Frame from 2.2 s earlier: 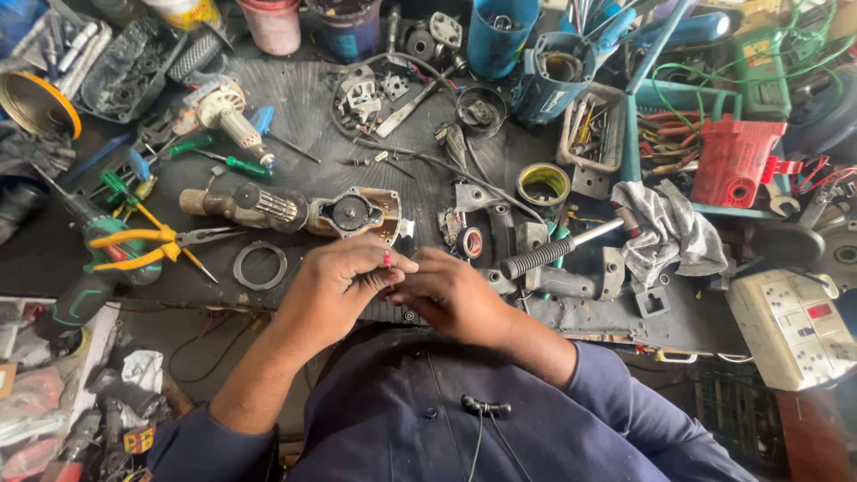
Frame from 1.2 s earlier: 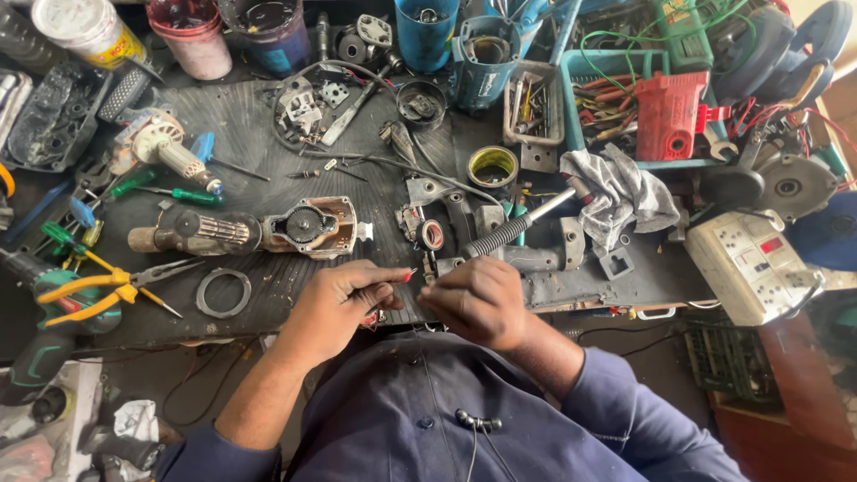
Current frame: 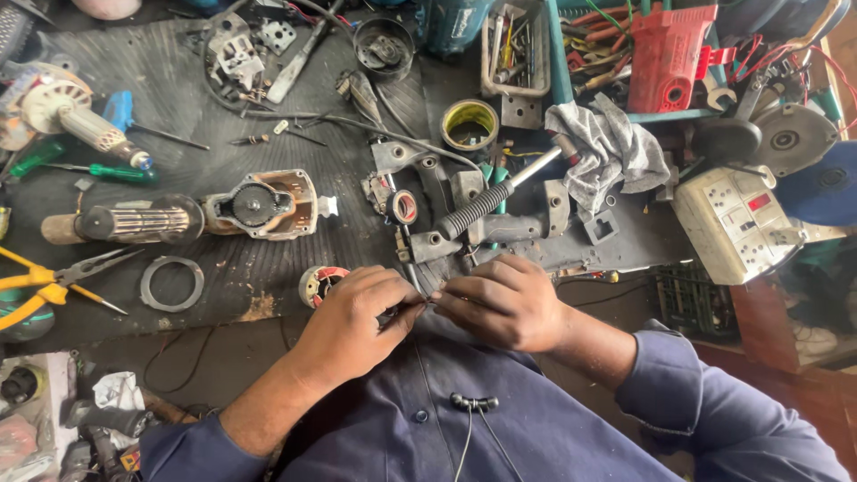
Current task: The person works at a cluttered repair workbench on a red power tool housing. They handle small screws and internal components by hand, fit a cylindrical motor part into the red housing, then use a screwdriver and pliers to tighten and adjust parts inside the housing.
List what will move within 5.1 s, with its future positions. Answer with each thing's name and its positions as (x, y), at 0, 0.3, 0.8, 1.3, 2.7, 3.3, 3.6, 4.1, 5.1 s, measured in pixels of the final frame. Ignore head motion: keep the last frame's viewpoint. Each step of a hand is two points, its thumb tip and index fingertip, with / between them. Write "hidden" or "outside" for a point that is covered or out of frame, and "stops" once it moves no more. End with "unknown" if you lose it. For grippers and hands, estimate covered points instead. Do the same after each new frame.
red plastic motor housing: (667, 60) (667, 60) (667, 60) (654, 55) (347, 343) (338, 335) (344, 334) (449, 304) (379, 259)
left hand: (419, 313)/(412, 302) (422, 312)/(421, 303) (384, 315)/(384, 300) (309, 309)/(306, 298) (326, 328)/(332, 313) (336, 330)/(352, 320) (336, 331)/(354, 314) (269, 267)/(264, 266) (251, 294)/(248, 292)
right hand: (453, 311)/(439, 296) (452, 310)/(448, 300) (589, 168)/(564, 144) (612, 63)/(705, 8) (349, 368)/(404, 322) (355, 373)/(394, 309) (363, 368)/(398, 306) (466, 357)/(459, 282) (402, 318)/(389, 248)

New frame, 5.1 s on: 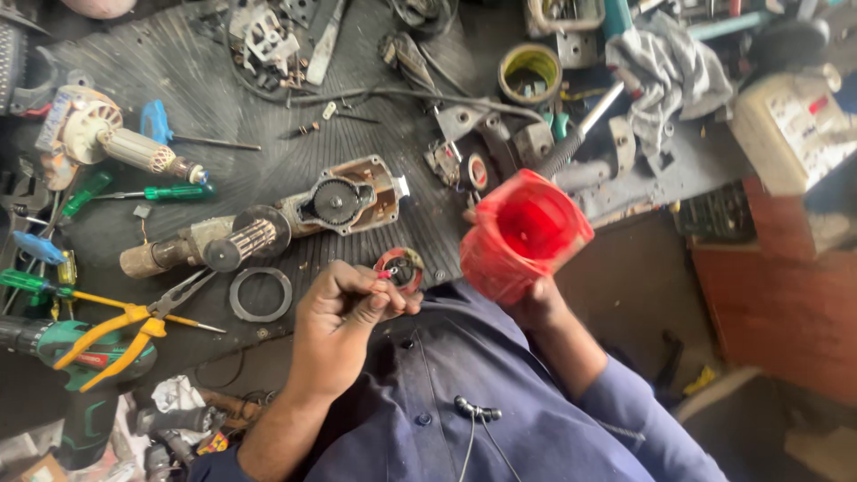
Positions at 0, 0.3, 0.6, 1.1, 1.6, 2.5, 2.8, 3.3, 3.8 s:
red plastic motor housing: (522, 241) (541, 272) (512, 255) (483, 265) (477, 264) (463, 257) (467, 232) stops
left hand: (382, 296)/(375, 295) (424, 286)/(425, 280) (440, 286)/(440, 276) (430, 299)/(428, 275) (426, 290)/(425, 270) (433, 285)/(427, 265) (446, 276)/(444, 260) (469, 288)/(469, 278) (498, 305)/(494, 290)
right hand: (531, 291)/(482, 221) (517, 262)/(530, 210) (488, 270)/(530, 210) (479, 295)/(524, 224) (483, 296)/(504, 220) (472, 275)/(449, 206) (497, 272)/(472, 171) (509, 272)/(495, 258) (507, 289)/(515, 312)

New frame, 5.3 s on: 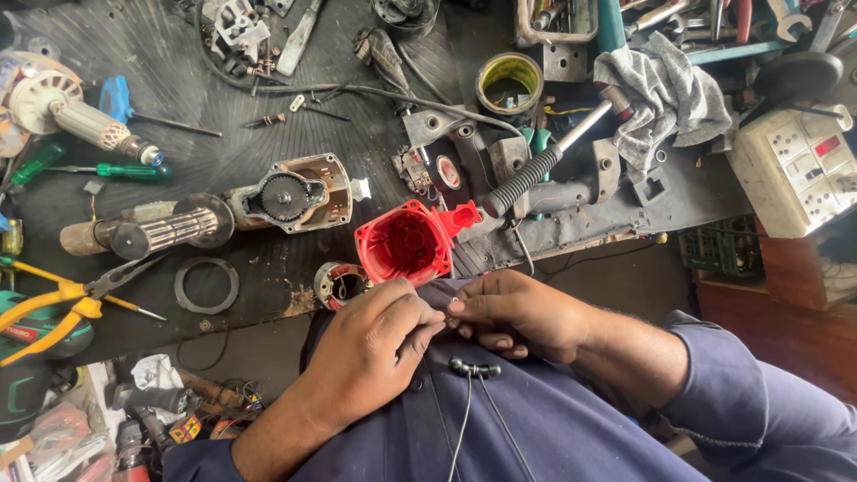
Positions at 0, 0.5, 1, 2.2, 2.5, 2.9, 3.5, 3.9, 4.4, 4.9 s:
red plastic motor housing: (408, 244) (408, 244) (408, 244) (408, 244) (419, 243) (385, 260) (399, 295) (412, 297) stops
left hand: (437, 326)/(426, 319) (430, 317)/(421, 306) (433, 322)/(421, 314) (411, 298)/(412, 273) (395, 272)/(390, 268) (370, 287)/(364, 285) (358, 322)/(368, 302) (386, 305)/(392, 280) (381, 310)/(391, 283) (374, 308)/(377, 287)
right hand: (460, 307)/(463, 327) (462, 328)/(488, 297) (466, 321)/(445, 295) (475, 294)/(481, 278) (460, 260)/(453, 190) (425, 295)/(419, 236) (440, 330)/(442, 271) (457, 334)/(449, 283) (454, 330)/(452, 272) (459, 328)/(454, 271)

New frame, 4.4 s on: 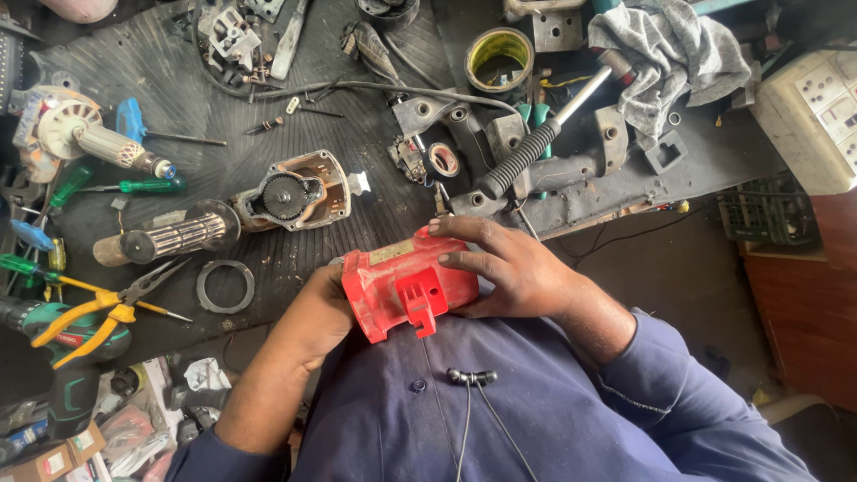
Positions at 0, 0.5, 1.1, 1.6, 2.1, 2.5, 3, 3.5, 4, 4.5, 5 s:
red plastic motor housing: (408, 284) (411, 282) (416, 278) (413, 273) (418, 270) (409, 265) (411, 264) (409, 264) (410, 267) (401, 260) (399, 263)
left hand: (386, 300)/(395, 273) (380, 298)/(381, 277) (359, 299)/(364, 278) (383, 297)/(369, 266) (367, 285)/(362, 263) (378, 291)/(379, 277) (371, 274)/(381, 264) (376, 272)/(389, 265) (384, 292)/(394, 273) (384, 267)/(401, 247) (351, 248)/(390, 249)
right hand: (457, 314)/(444, 255) (462, 312)/(447, 254) (464, 310)/(455, 248) (458, 307)/(461, 239) (462, 302)/(470, 230) (460, 290)/(453, 249) (465, 295)/(455, 233) (460, 289)/(451, 240) (467, 293)/(453, 249) (458, 251)/(429, 254) (459, 282)/(416, 247)

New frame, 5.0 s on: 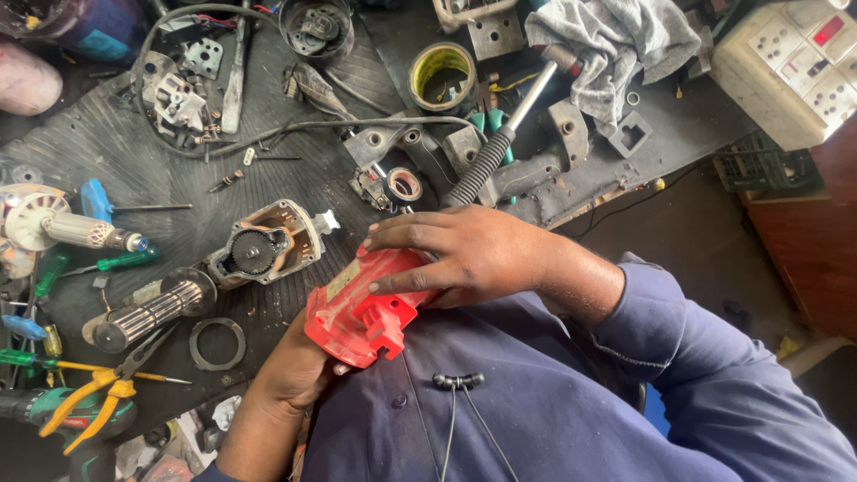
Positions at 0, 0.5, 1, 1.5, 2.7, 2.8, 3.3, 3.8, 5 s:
red plastic motor housing: (370, 303) (374, 300) (379, 296) (379, 262) (386, 263) (389, 266) (390, 292) (375, 335) (377, 330)
left hand: (326, 291)/(368, 282) (351, 297)/(371, 288) (368, 321)/(377, 310) (318, 325)/(328, 315) (302, 308)/(300, 305) (308, 306)/(304, 300) (343, 342)/(338, 327) (373, 351)/(358, 318) (375, 348)/(372, 321)
right hand: (433, 311)/(378, 289) (433, 308)/(385, 278) (444, 308)/(400, 276) (393, 295)/(374, 271) (429, 289)/(387, 203) (432, 289)/(390, 213) (455, 308)/(396, 240) (453, 342)/(374, 278) (453, 342)/(373, 274)

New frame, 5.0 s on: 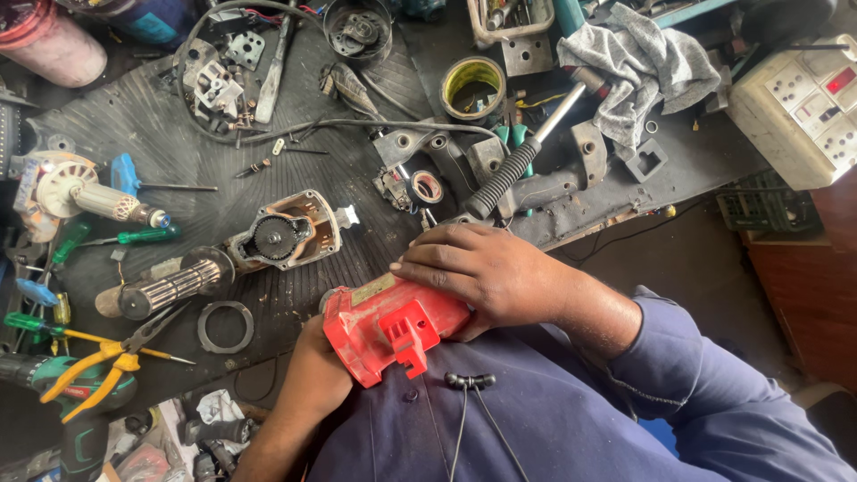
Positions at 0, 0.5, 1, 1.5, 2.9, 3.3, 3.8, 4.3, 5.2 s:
red plastic motor housing: (394, 323) (396, 329) (401, 317) (396, 305) (408, 284) (378, 298) (339, 316) (370, 321) (400, 285)
cylindrical motor stator with wires: (332, 300) (332, 300) (332, 300) (332, 300) (339, 321) (265, 344) (230, 358) (276, 367) (361, 312)
left hand: (385, 343)/(384, 317) (399, 355)/(402, 327) (400, 333)/(404, 308) (347, 328)/(324, 276) (361, 341)/(328, 292) (299, 369)/(230, 315) (262, 371)/(202, 338) (299, 384)/(253, 343) (377, 341)/(353, 283)
right hand: (465, 343)/(397, 266) (448, 345)/(422, 313) (458, 328)/(441, 316) (443, 298)/(428, 269) (464, 267)/(446, 243) (427, 275)/(416, 264) (408, 286)/(410, 281) (437, 261)/(438, 257) (457, 280)/(445, 264)

